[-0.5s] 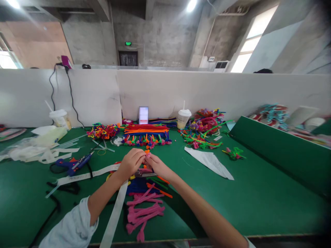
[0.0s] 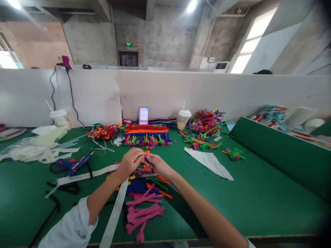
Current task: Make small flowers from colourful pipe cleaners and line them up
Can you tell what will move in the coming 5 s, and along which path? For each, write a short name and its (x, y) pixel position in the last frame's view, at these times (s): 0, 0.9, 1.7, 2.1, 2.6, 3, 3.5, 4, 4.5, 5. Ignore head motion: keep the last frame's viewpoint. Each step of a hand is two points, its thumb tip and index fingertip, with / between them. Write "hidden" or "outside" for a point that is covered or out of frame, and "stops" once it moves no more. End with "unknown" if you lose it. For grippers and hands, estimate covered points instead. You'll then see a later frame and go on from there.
left hand: (143, 156)/(146, 156) (142, 152)/(144, 152) (146, 151)/(145, 150) (147, 154)/(145, 147) (145, 153)/(143, 147) (145, 154)/(146, 156) (144, 154)/(148, 155) (145, 155)/(147, 157) (145, 156)/(147, 157) (143, 152)/(148, 152)

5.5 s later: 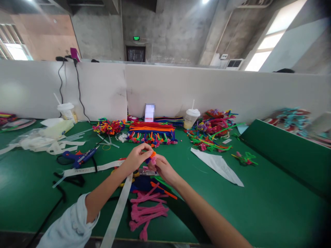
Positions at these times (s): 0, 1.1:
pink and orange pipe cleaner flower: (152, 158) (173, 141)
left hand: (152, 151)/(152, 153) (137, 150)/(139, 152)
right hand: (151, 158)/(155, 165) (172, 140)/(174, 148)

